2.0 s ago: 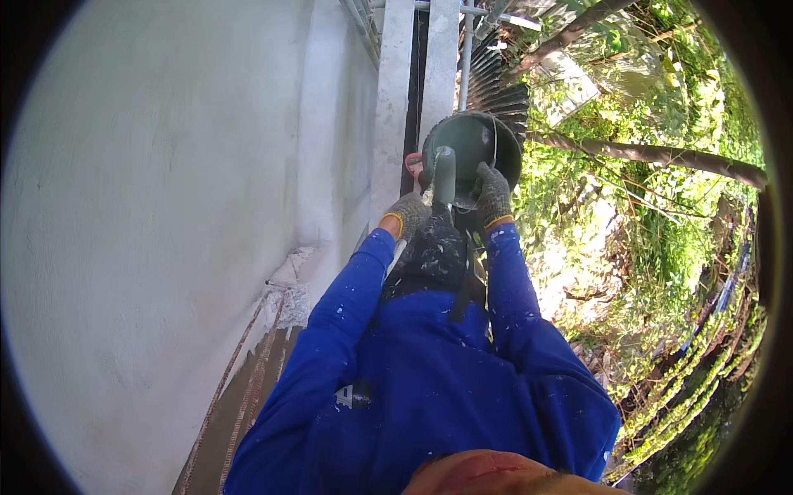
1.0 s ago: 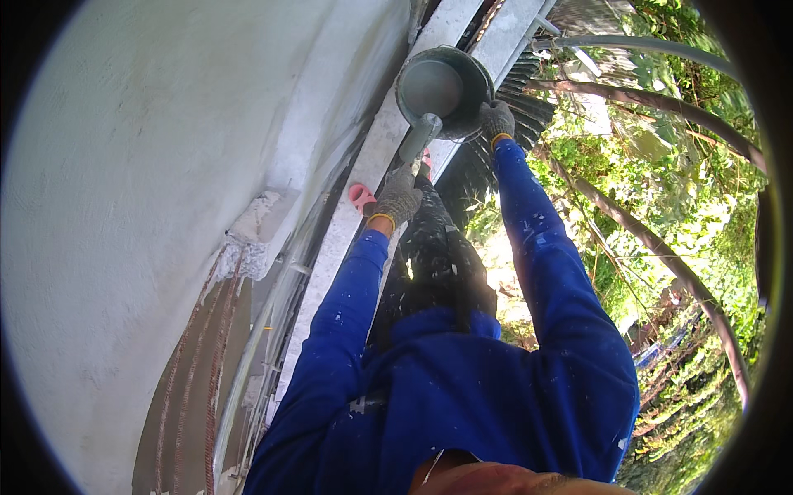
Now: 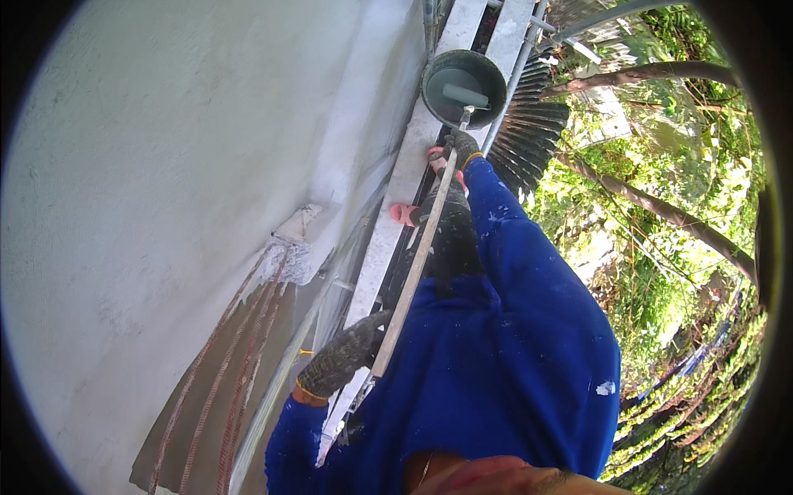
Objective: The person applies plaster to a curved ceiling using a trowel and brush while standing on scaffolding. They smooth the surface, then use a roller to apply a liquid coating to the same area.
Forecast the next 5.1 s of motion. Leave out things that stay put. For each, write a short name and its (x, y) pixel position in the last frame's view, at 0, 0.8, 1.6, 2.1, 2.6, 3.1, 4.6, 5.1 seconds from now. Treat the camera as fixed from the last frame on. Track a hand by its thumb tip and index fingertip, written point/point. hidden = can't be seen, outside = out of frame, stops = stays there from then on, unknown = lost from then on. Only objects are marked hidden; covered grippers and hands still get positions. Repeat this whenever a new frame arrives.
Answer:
long-handled paint roller: (444, 186) (447, 157) (470, 158) (447, 163) (418, 213) (412, 217) (416, 247) (436, 214)
left hand: (381, 330)/(385, 309) (449, 239)/(441, 217) (471, 231)/(451, 206) (443, 276)/(432, 244) (360, 367)/(346, 353) (370, 345)/(362, 345) (389, 349)/(393, 351) (396, 332)/(386, 335)
right hand: (454, 128)/(452, 136) (445, 127)/(442, 135) (458, 132)/(459, 136) (445, 134)/(442, 140) (434, 149)/(433, 152) (422, 180)/(427, 173) (430, 164)/(428, 172) (436, 179)/(441, 183)

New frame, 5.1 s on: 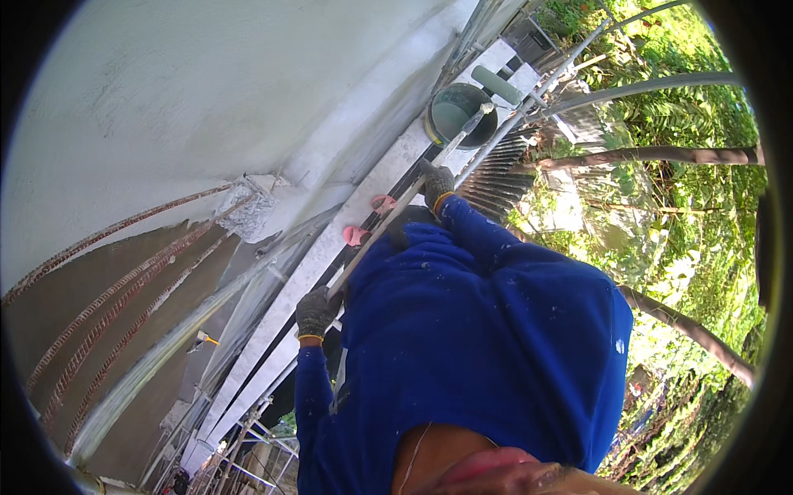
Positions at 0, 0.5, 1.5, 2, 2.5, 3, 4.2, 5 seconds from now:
long-handled paint roller: (419, 184) (407, 192) (410, 201) (407, 195) (363, 243) (311, 288) (188, 274) (96, 251)
left hand: (343, 292)/(328, 297) (345, 298)/(331, 303) (357, 292)/(347, 298) (359, 307)/(348, 313) (375, 372)/(371, 375) (431, 408)/(431, 412) (323, 328)/(331, 334) (292, 307)/(296, 303)
right hand: (425, 161)/(426, 168) (419, 163)/(418, 165) (422, 162)/(425, 169) (414, 164)/(415, 170) (357, 203)/(357, 209) (309, 303)/(310, 305) (148, 302)/(143, 300) (125, 324)/(123, 316)

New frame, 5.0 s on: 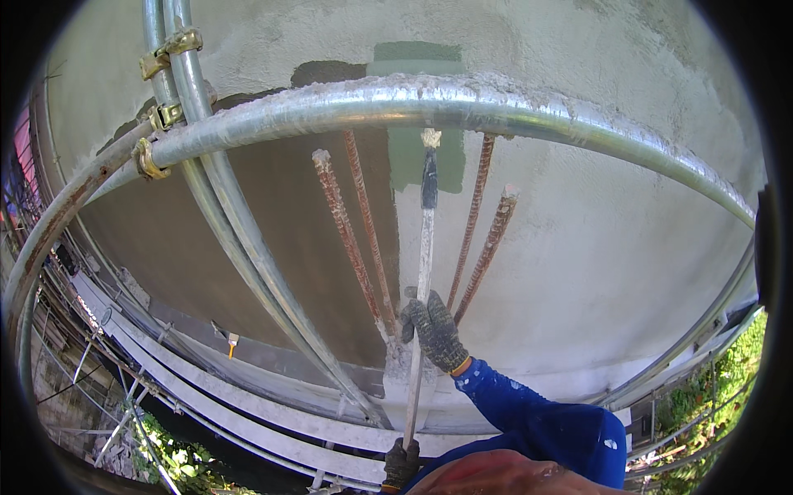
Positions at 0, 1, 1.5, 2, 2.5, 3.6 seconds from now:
long-handled paint roller: (426, 254) (422, 394) (423, 358) (414, 405) (409, 409) (406, 412)
left hand: (416, 444)/(410, 445) outside (403, 493)/outside outside outside outside
right hand: (414, 305)/(409, 299) (405, 415)/(404, 421) (403, 383)/(400, 382) (399, 416)/(400, 418) (393, 415)/(394, 420) (394, 419)/(393, 425)

